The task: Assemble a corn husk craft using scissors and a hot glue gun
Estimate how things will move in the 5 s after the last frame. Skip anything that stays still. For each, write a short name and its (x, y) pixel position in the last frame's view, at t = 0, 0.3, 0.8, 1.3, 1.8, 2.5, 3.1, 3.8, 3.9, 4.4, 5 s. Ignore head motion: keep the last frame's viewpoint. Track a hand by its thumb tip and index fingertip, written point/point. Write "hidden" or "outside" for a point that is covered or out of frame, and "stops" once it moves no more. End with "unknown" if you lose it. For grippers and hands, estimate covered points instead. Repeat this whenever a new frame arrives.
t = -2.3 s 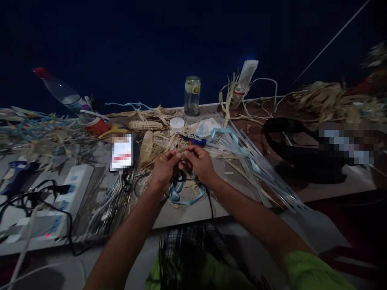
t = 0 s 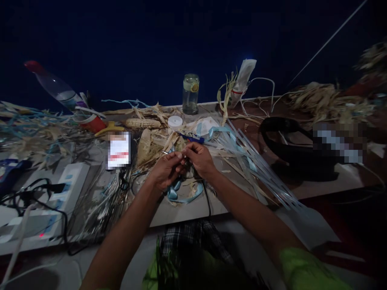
left hand: (184, 155)/(181, 159) (184, 156)/(180, 160) (185, 157)/(182, 160) (181, 156)/(179, 159) (181, 155)/(177, 160) (182, 155)/(178, 160) (181, 156)/(179, 159) (179, 155)/(177, 158) (179, 154)/(177, 158) (176, 151)/(173, 154) (184, 155)/(183, 157)
right hand: (181, 150)/(185, 153) (196, 141)/(184, 143) (187, 145)/(190, 152) (185, 150)/(185, 146) (186, 154)/(186, 150) (187, 150)/(194, 161) (188, 152)/(187, 154) (187, 147)/(189, 155) (189, 146)/(189, 153) (181, 157)/(180, 157) (184, 152)/(185, 153)

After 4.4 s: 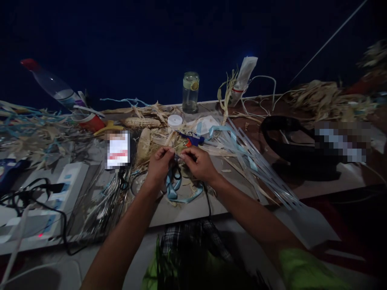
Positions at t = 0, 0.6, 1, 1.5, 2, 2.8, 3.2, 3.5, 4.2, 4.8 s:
left hand: (176, 150)/(173, 154) (184, 155)/(183, 157) (182, 153)/(183, 159) (178, 152)/(175, 155) (173, 148)/(170, 152) (179, 152)/(178, 155) (181, 154)/(179, 156) (181, 154)/(178, 156) (183, 154)/(180, 157) (185, 157)/(183, 158)
right hand: (181, 157)/(180, 157) (184, 151)/(185, 153) (186, 150)/(186, 152) (185, 155)/(185, 144) (191, 143)/(187, 146) (185, 154)/(184, 156) (187, 151)/(184, 152) (191, 146)/(189, 144) (184, 149)/(186, 151) (186, 148)/(188, 151)

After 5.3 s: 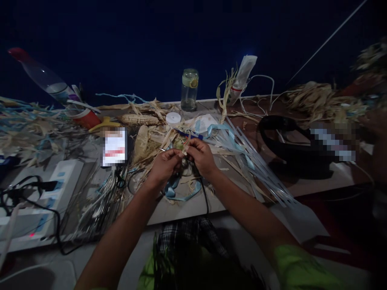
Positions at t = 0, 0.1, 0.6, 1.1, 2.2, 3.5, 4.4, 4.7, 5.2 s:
thin husk-wrapped wire stem: (176, 152) (176, 152) (177, 152) (177, 151) (175, 151) (175, 152) (163, 150) (158, 150) (148, 148)
left hand: (185, 154)/(182, 157) (186, 153)/(183, 157) (187, 156)/(185, 156) (186, 155)/(185, 154) (181, 150)/(181, 155) (183, 152)/(180, 155) (165, 145)/(160, 143) (156, 140)/(151, 141) (145, 138)/(141, 139)
right hand: (186, 148)/(189, 151) (186, 147)/(189, 151) (187, 147)/(189, 149) (187, 145)/(190, 148) (182, 148)/(183, 150) (181, 146)/(185, 153) (196, 140)/(197, 132) (199, 136)/(197, 133) (195, 142)/(188, 137)

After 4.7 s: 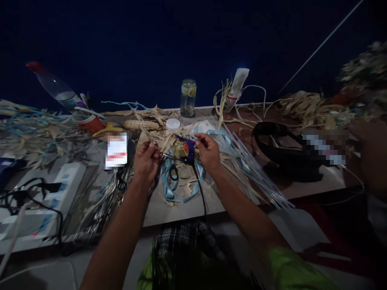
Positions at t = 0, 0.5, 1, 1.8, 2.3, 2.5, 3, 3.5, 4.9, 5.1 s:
thin husk-wrapped wire stem: (158, 153) (149, 151) (145, 152) (151, 153) stops
left hand: (157, 144)/(152, 145) (147, 142)/(143, 143) (147, 143)/(143, 144) (153, 145)/(148, 145) (155, 145)/(151, 146) (155, 145)/(151, 146) (152, 144)/(150, 147) (154, 144)/(152, 146) (151, 144)/(148, 146) (153, 144)/(149, 145)
right hand: (196, 141)/(195, 138) (193, 146)/(187, 141) (179, 149)/(177, 149) (182, 164)/(183, 162) (179, 150)/(178, 149) (177, 149)/(175, 147) (168, 140)/(166, 141) (169, 128)/(166, 128) (187, 175)/(187, 176) (191, 147)/(192, 151)

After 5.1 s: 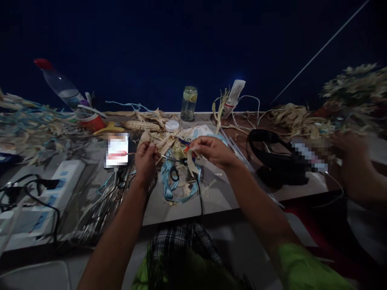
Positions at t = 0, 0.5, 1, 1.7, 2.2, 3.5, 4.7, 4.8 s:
left hand: (157, 144)/(152, 145) (158, 144)/(154, 147) (158, 144)/(154, 147) (158, 145)/(155, 147) (160, 145)/(155, 146) (170, 150)/(167, 151) stops
right hand: (194, 148)/(194, 152) (184, 164)/(182, 166) (186, 160)/(185, 162) (192, 160)/(184, 160) (197, 168)/(197, 168) (185, 152)/(180, 152) (176, 146)/(176, 148) (177, 146)/(176, 148)

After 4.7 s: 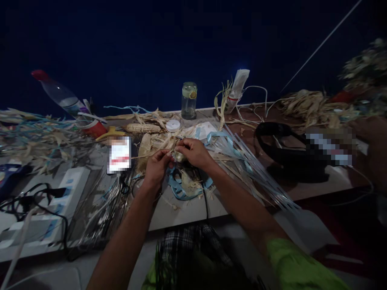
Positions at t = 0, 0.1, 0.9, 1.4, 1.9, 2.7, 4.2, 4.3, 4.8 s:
small pale corn husk piece: (177, 154) (176, 154) (184, 160) (179, 157) (176, 154) (176, 155) (175, 152) stops
right hand: (176, 148)/(176, 150) (177, 148)/(176, 150) (179, 154)/(180, 158) (176, 152)/(174, 150) (175, 146)/(178, 148) stops

